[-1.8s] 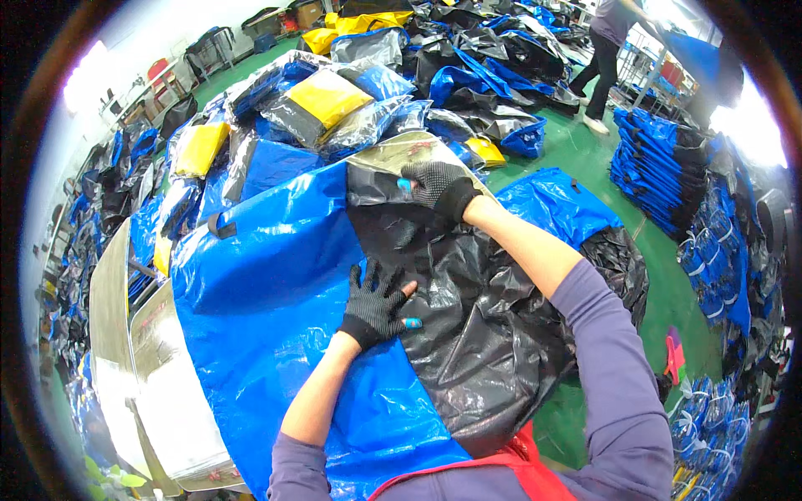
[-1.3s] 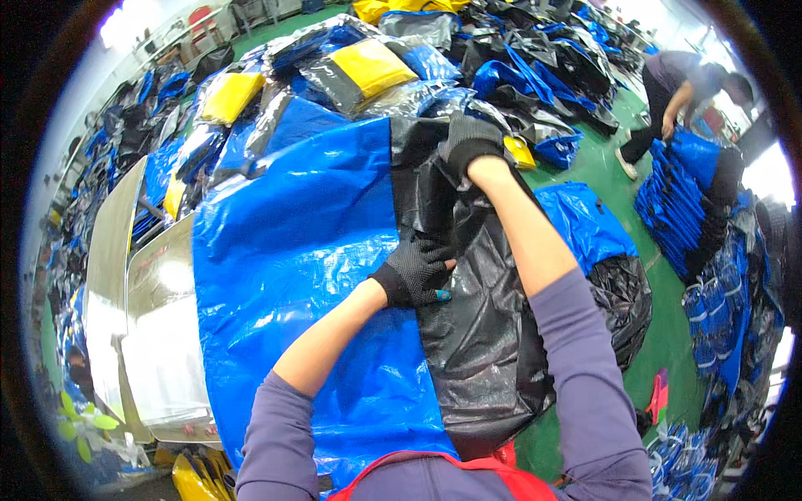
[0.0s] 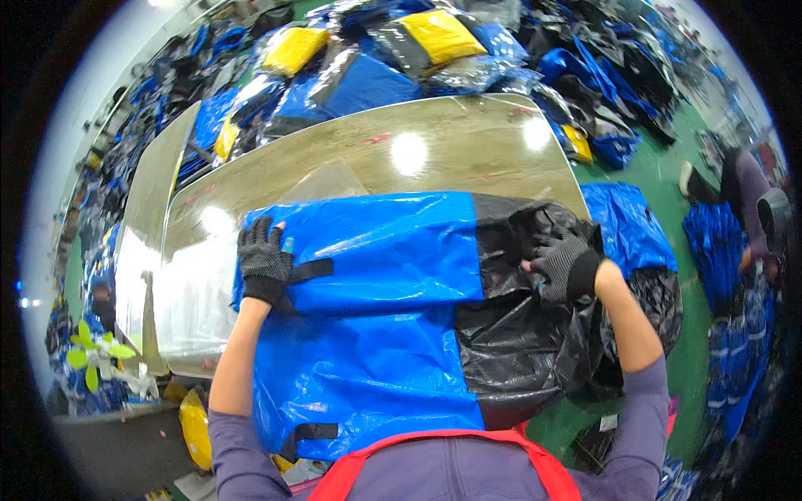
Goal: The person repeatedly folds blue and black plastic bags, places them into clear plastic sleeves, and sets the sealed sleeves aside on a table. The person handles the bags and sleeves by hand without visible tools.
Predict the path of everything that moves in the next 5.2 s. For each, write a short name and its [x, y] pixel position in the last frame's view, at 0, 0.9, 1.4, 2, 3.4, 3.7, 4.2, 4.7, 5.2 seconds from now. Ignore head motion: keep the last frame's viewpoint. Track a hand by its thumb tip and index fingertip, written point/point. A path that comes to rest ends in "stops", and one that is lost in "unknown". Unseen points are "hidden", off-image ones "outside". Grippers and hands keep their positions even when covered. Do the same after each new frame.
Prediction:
blue and black plastic bag: [414, 313] [424, 299] [441, 297] [470, 275] [452, 275] [460, 271] [467, 279] [455, 275] [438, 278]
left hand: [295, 251]/[280, 235] [456, 261]/[459, 222] [472, 258]/[478, 231] [523, 322]/[544, 291] [323, 296]/[316, 282] [430, 288]/[430, 238] [429, 280]/[439, 249] [427, 328]/[444, 296] [233, 300]/[258, 276]
right hand: [537, 273]/[522, 252] [563, 257]/[590, 244] [563, 245]/[554, 217] [553, 336]/[554, 327] [525, 282]/[546, 227] [528, 281]/[544, 229] [528, 359]/[535, 310] [520, 233]/[540, 229] [540, 231]/[559, 235]

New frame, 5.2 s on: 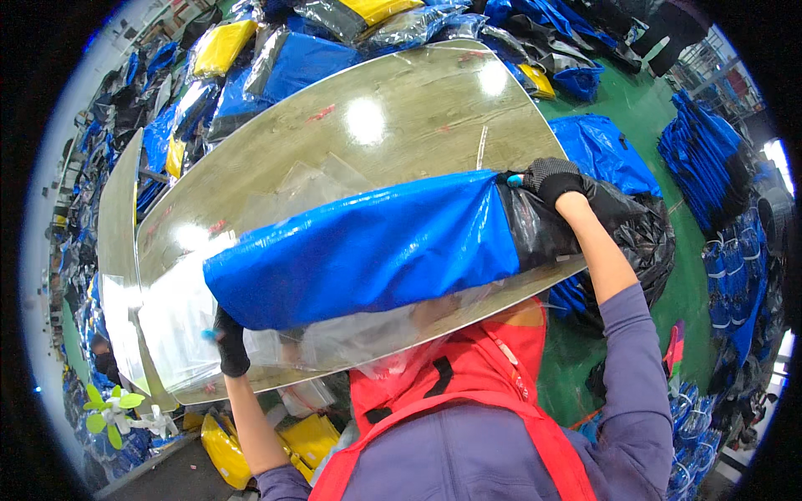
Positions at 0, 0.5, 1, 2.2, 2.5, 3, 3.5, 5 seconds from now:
blue and black plastic bag: [414, 244] [448, 235] [447, 236] [387, 276] [377, 281] [372, 278] [372, 276] [431, 232]
left hand: [215, 317]/[233, 286] [273, 270]/[272, 244] [497, 245]/[490, 190] [430, 258]/[422, 216] [282, 292]/[239, 274] [244, 311]/[259, 300] [262, 286]/[273, 265] [358, 218]/[344, 205]
right hand: [512, 175]/[534, 176] [516, 181]/[530, 182] [573, 188]/[572, 170] [436, 221]/[454, 178] [385, 266]/[387, 209] [351, 276]/[349, 238] [382, 302]/[382, 273] [484, 289]/[493, 219]

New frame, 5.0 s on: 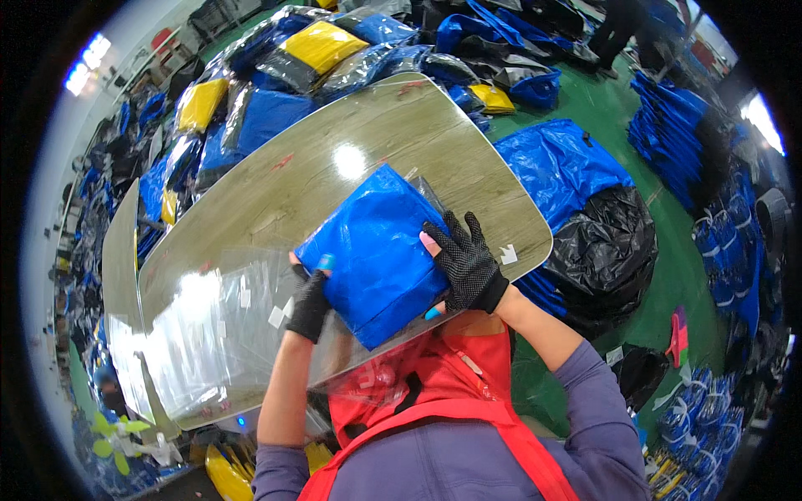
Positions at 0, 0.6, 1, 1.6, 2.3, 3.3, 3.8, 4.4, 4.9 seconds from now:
blue and black plastic bag: [378, 254] [484, 265] [488, 273] [471, 313] [384, 351] [370, 365] [383, 369] [403, 368] [411, 370]
clear plastic sleeve: [257, 319] [257, 319] [310, 303] [315, 261] [316, 263] [332, 253] [367, 268] [385, 291] [396, 291]
left hand: [316, 249]/[307, 240] [478, 303]/[456, 248] [366, 283]/[348, 252] [362, 305]/[351, 299] [340, 304]/[339, 295] [297, 327]/[288, 318] [354, 396]/[339, 355] [337, 349]/[346, 333] [328, 373]/[333, 346]
right hand: [435, 302]/[429, 234] [517, 288]/[509, 272] [537, 295]/[533, 284] [522, 306]/[514, 289] [432, 356]/[427, 334] [407, 307]/[411, 306] [424, 343]/[422, 311] [449, 363]/[445, 349] [454, 342]/[451, 320]

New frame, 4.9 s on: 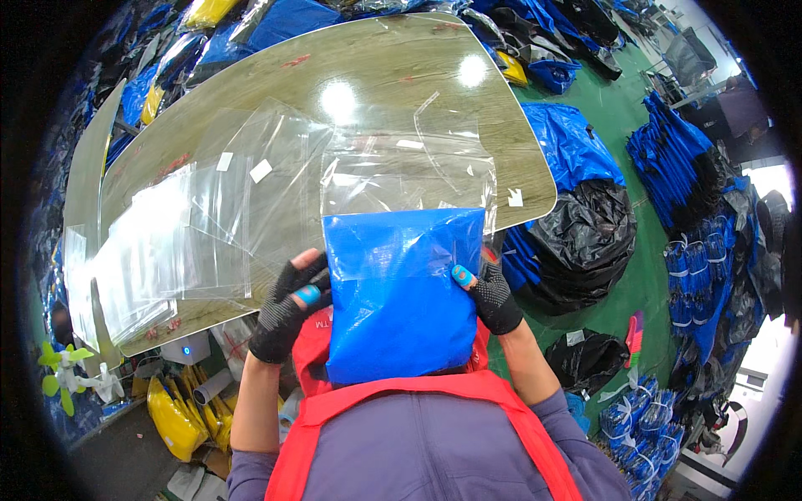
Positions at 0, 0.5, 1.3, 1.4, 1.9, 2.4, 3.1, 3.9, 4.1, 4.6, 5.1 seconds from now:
blue and black plastic bag: [402, 294] [398, 300] [396, 288] [398, 285] [398, 309] [391, 310] [397, 307] [393, 303] [410, 305] [396, 302] [395, 300]
clear plastic sleeve: [406, 200] [392, 231] [391, 217] [390, 216] [394, 241] [391, 251] [394, 276] [392, 265] [410, 277] [394, 283] [393, 312]
left hand: [308, 285]/[316, 256] [327, 327]/[326, 320] [373, 332]/[354, 307] [373, 338]/[359, 310] [359, 355]/[352, 318] [361, 336]/[351, 288] [329, 296]/[335, 295] [346, 301]/[342, 278] [346, 296]/[349, 280] [354, 289]/[348, 259] [344, 332]/[340, 302]
right hand: [454, 271]/[448, 250] [444, 347]/[442, 302] [436, 327]/[434, 298] [444, 315]/[438, 280] [432, 362]/[431, 298] [440, 328]/[428, 288] [445, 308]/[438, 273] [444, 304]/[443, 270] [452, 295]/[450, 263] [441, 289]/[439, 269] [477, 268]/[446, 247]

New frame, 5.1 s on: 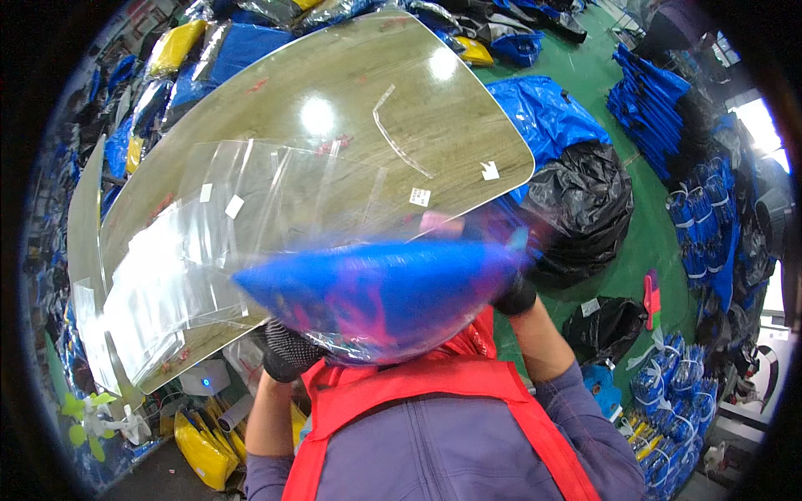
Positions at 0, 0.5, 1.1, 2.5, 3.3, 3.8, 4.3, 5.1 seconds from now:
blue and black plastic bag: [382, 294] [351, 268] [364, 298] [346, 285] [360, 289] [370, 295] [405, 278] [352, 258]
clear plastic sleeve: [382, 307] [355, 302] [372, 335] [347, 303] [360, 298] [370, 286] [396, 299] [354, 276]
left hand: [338, 335]/[331, 306] [288, 259]/[279, 224] [360, 335]/[354, 295] [273, 251]/[270, 249] [270, 230]/[269, 234] [286, 215]/[284, 215] [328, 214]/[363, 207] [266, 220]/[274, 204]
right hand: [456, 247]/[427, 233] [404, 245]/[407, 155] [378, 302]/[371, 220] [429, 235]/[424, 217] [422, 199]/[426, 194] [427, 176]/[426, 165] [478, 142]/[422, 91] [417, 170]/[401, 173]

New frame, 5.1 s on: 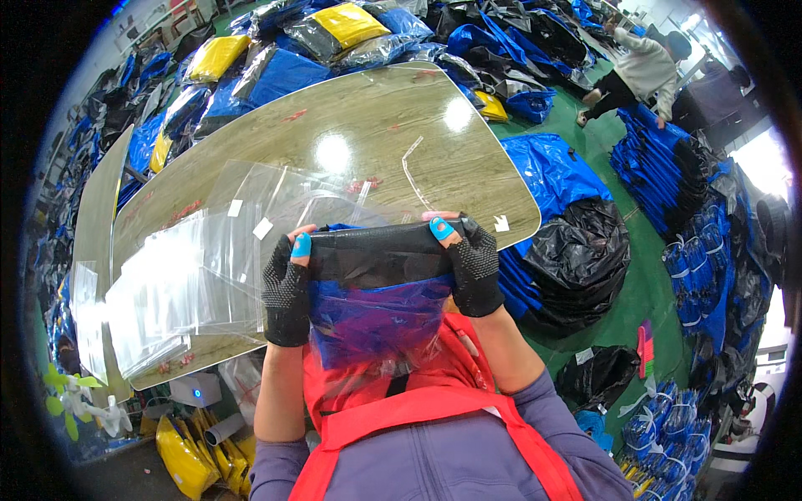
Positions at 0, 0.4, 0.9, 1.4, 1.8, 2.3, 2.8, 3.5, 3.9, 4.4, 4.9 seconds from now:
blue and black plastic bag: [380, 288] [367, 206] [374, 222] [390, 313] [396, 313] [390, 311] [388, 305] [376, 332] [323, 254] [386, 23] [386, 23]
clear plastic sleeve: [380, 304] [367, 215] [368, 182] [381, 291] [389, 296] [385, 293] [386, 296] [373, 317] [313, 239] [383, 26] [383, 26]
blue and black plastic bag: [566, 204] [566, 204] [566, 204] [566, 204] [566, 204] [566, 204] [566, 204] [566, 204] [561, 216] [567, 210] [637, 150]
left hand: [305, 243]/[311, 230] [201, 202]/[211, 170] [192, 158]/[218, 173] [282, 207]/[308, 203] [295, 223]/[309, 212] [246, 216]/[271, 210] [308, 207]/[324, 204] [348, 254]/[336, 224] [264, 214]/[271, 209] [271, 264]/[265, 254] [271, 193]/[307, 193]
right hand: [445, 217]/[429, 219] [512, 131]/[500, 113] [513, 83]/[496, 79] [366, 172]/[358, 164] [354, 155]/[353, 147] [435, 170]/[418, 176] [447, 174]/[431, 176] [433, 253]/[433, 218] [519, 248]/[531, 240] [543, 240]/[550, 239] [602, 220]/[603, 197]

